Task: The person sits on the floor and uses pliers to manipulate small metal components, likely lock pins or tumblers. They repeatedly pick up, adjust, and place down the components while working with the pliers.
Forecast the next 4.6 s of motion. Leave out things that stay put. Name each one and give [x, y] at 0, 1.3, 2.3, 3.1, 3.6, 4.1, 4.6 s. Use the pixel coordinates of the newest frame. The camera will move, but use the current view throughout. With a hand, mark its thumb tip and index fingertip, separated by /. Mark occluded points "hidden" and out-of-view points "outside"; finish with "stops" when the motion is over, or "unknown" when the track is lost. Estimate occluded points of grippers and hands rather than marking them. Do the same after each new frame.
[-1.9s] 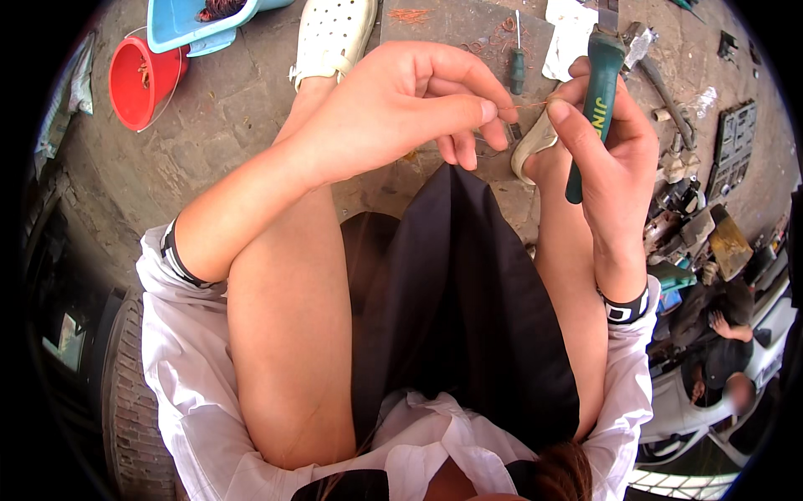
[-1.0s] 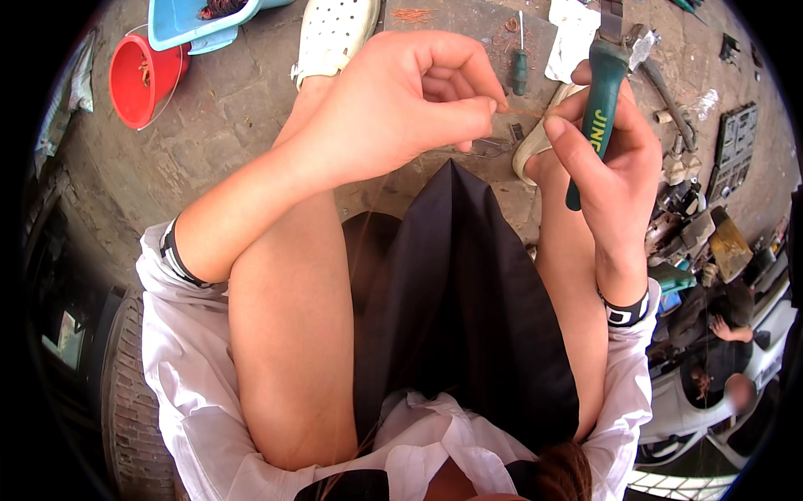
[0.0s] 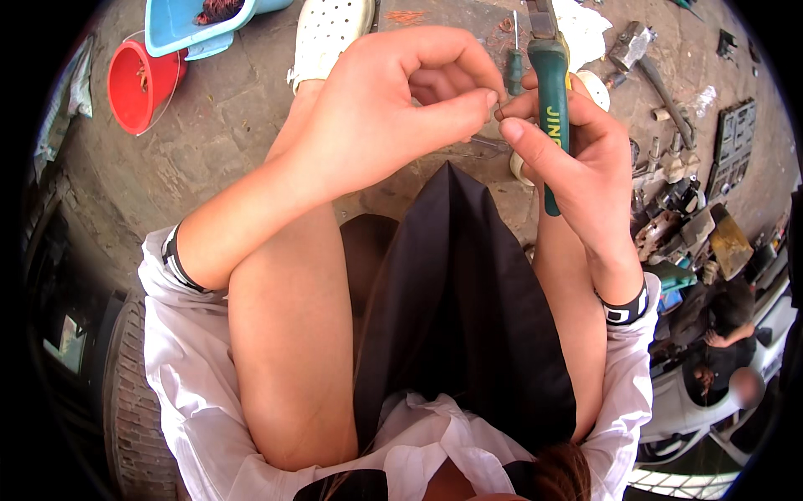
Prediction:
green and yellow pliers: [550, 65] [569, 54] [531, 142] [550, 144] [526, 155] [614, 96] [526, 130]
thin copper wire piece: [499, 108] [512, 120] [463, 63] [468, 59] [460, 78] [510, 121] [471, 50]
left hand: [487, 106]/[489, 97] [499, 126]/[503, 118] [458, 69]/[461, 70] [456, 68]/[464, 66] [466, 89]/[464, 83] [500, 119]/[495, 126] [469, 63]/[467, 68]
right hand: [507, 130]/[510, 124] [520, 110]/[522, 109] [532, 188]/[540, 176] [534, 185]/[547, 181] [522, 190]/[533, 186] [571, 135]/[578, 145] [513, 176]/[524, 164]

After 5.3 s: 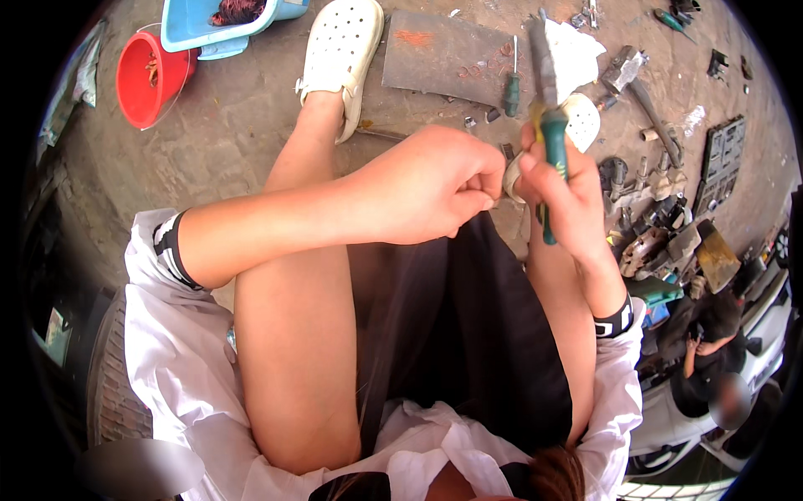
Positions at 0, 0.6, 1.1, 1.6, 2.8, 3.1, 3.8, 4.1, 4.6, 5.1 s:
green and yellow pliers: [550, 120] [572, 109] [596, 111] [596, 116] [584, 112] [625, 113] [593, 105] [590, 105] [583, 105] [579, 108]
thin copper wire piece: [502, 134] [521, 187] [529, 176] [524, 172] [519, 168] [513, 195] [529, 160] [528, 163] [524, 157] [423, 56]
left hand: [493, 195]/[482, 200] [509, 191]/[509, 198] [507, 191]/[510, 188] [511, 178]/[507, 188] [514, 187]/[497, 195] [503, 197]/[493, 196] [512, 168]/[506, 157] [509, 165]/[511, 161] [506, 165]/[498, 169] [418, 66]/[418, 62]
right hand: [521, 166]/[531, 181] [524, 163]/[518, 153] [539, 158]/[544, 157] [532, 163]/[544, 160] [528, 167]/[530, 159] [579, 141]/[577, 140] [542, 151]/[543, 154] [537, 153]/[535, 154] [536, 151]/[529, 151] [541, 140]/[531, 137]

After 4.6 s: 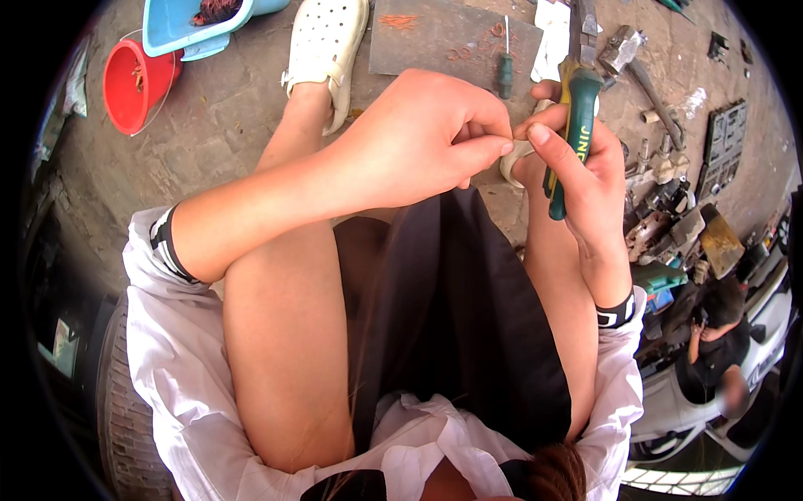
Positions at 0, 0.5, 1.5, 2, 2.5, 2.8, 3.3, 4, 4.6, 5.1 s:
green and yellow pliers: [581, 83] [577, 87] [573, 94] [492, 83] [433, 77] [453, 57] [466, 13] [467, 21] [571, 70] [540, 71]
thin copper wire piece: [519, 139] [411, 39] hidden hidden hidden hidden hidden hidden hidden hidden
left hand: [501, 148]/[492, 152] [406, 49]/[407, 45] [405, 27]/[401, 7] [400, 21]/[403, 10] [404, 27]/[405, 12] [392, 29]/[392, 8] [395, 30]/[395, 11] [399, 28]/[396, 12] [441, 59]/[452, 43] [441, 60]/[442, 49]
right hand: [532, 132]/[525, 132] [538, 121]/[528, 118] [538, 124]/[533, 124] [471, 118]/[478, 117] [413, 106]/[417, 118] [432, 87]/[431, 92] [433, 41]/[426, 43] [437, 52]/[431, 50] [544, 89]/[534, 86] [520, 101]/[512, 95]

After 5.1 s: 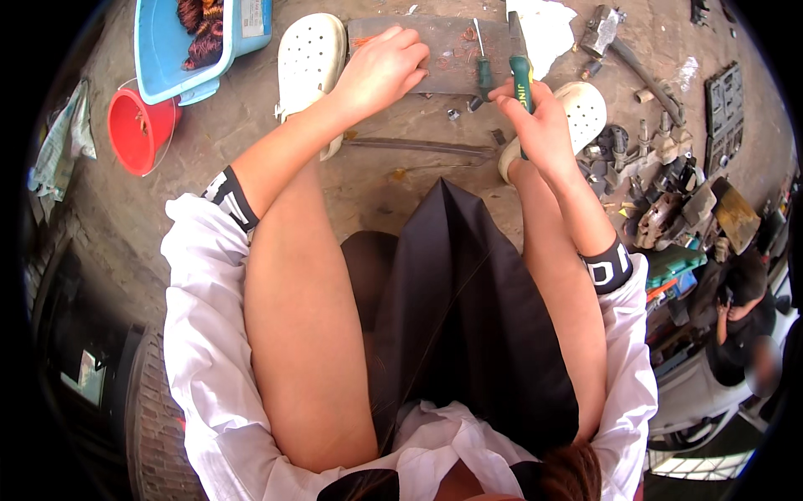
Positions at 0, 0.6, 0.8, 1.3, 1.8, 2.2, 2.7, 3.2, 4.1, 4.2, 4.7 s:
green and yellow pliers: [518, 68] [507, 63] [521, 61] [512, 56] [499, 53] [512, 51] [545, 45] [503, 100] [508, 88] [505, 85] [481, 91]
thin copper wire piece: hidden hidden hidden hidden [474, 85] [486, 85] [492, 73] [443, 56] [431, 56] [424, 47] [410, 45]
left hand: [421, 73]/[420, 61] [443, 71]/[445, 64] [442, 69]/[440, 65] [442, 71]/[443, 65] [452, 91]/[455, 80] [468, 86]/[472, 82] [477, 86]/[477, 90] [429, 58]/[439, 62] [424, 65]/[424, 68] [414, 59]/[413, 63] [398, 58]/[385, 57]
right hand: [502, 101]/[495, 96] [498, 99]/[489, 92] [505, 97]/[495, 88] [496, 92]/[489, 84] [481, 91]/[482, 92] [498, 86]/[491, 82] [516, 69]/[507, 66] [535, 162]/[539, 180] [497, 144]/[506, 141] [499, 133]/[506, 123] [494, 129]/[490, 99]

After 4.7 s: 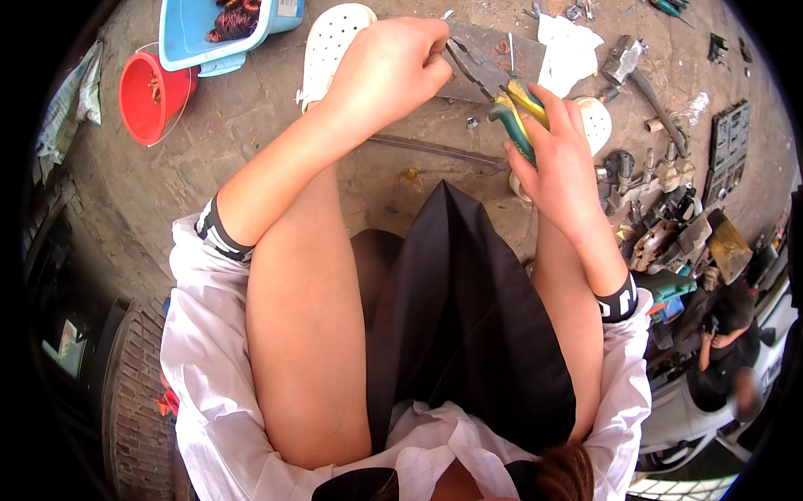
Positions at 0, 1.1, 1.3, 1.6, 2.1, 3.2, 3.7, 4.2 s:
green and yellow pliers: [509, 104] [533, 126] [538, 124] [529, 126] [526, 127] [618, 94] [527, 121] [538, 109]
thin copper wire piece: [449, 50] [485, 72] [483, 67] [480, 64] [475, 62] [482, 113] [475, 51] hidden
left hand: [436, 61]/[423, 57] [473, 75]/[481, 86] [471, 74]/[479, 85] [469, 70]/[479, 83] [463, 69]/[474, 81] [481, 102]/[472, 113] [467, 62]/[471, 65] [480, 124]/[481, 126]
right hand: [517, 142]/[517, 113] [553, 197]/[520, 191] [552, 193]/[520, 188] [547, 196]/[515, 192] [544, 193]/[515, 190] [581, 138]/[564, 126] [528, 163]/[514, 152] [537, 145]/[519, 139]

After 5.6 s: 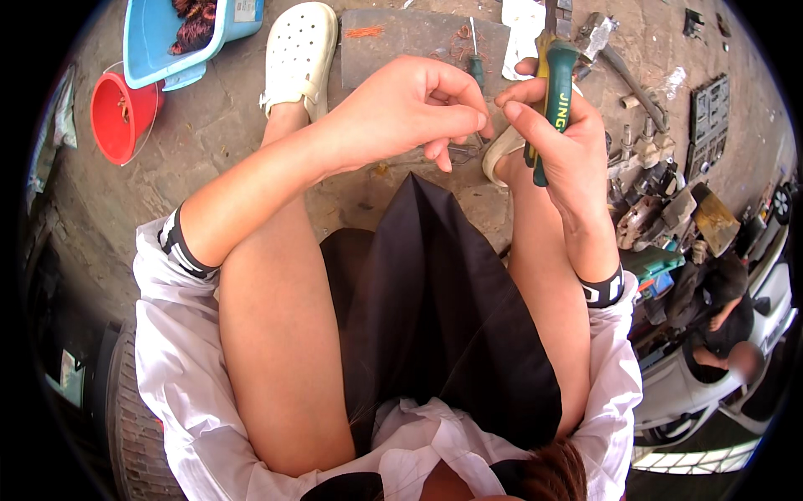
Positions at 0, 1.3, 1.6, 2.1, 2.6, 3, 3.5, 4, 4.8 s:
green and yellow pliers: [556, 60] [555, 60] [574, 59] [586, 57] [514, 98] [499, 106] [504, 132] [513, 119] [508, 116]
thin copper wire piece: [492, 109] [489, 101] [500, 105] [510, 101] [457, 29] [443, 39] [432, 48] [444, 35] [446, 31]
left hand: [484, 117]/[485, 130] [482, 109]/[479, 119] [475, 123]/[479, 119] [482, 109]/[491, 109] [446, 40]/[453, 47] [439, 37]/[435, 56] [416, 47]/[430, 59] [434, 45]/[450, 58] [437, 43]/[437, 58]
right hand: [509, 109]/[504, 101] [506, 108]/[502, 100] [514, 98]/[518, 98] [524, 93]/[524, 95] [494, 150]/[491, 138] [482, 153]/[489, 138] [489, 186]/[505, 177] [491, 170]/[505, 171] [484, 162]/[505, 165]

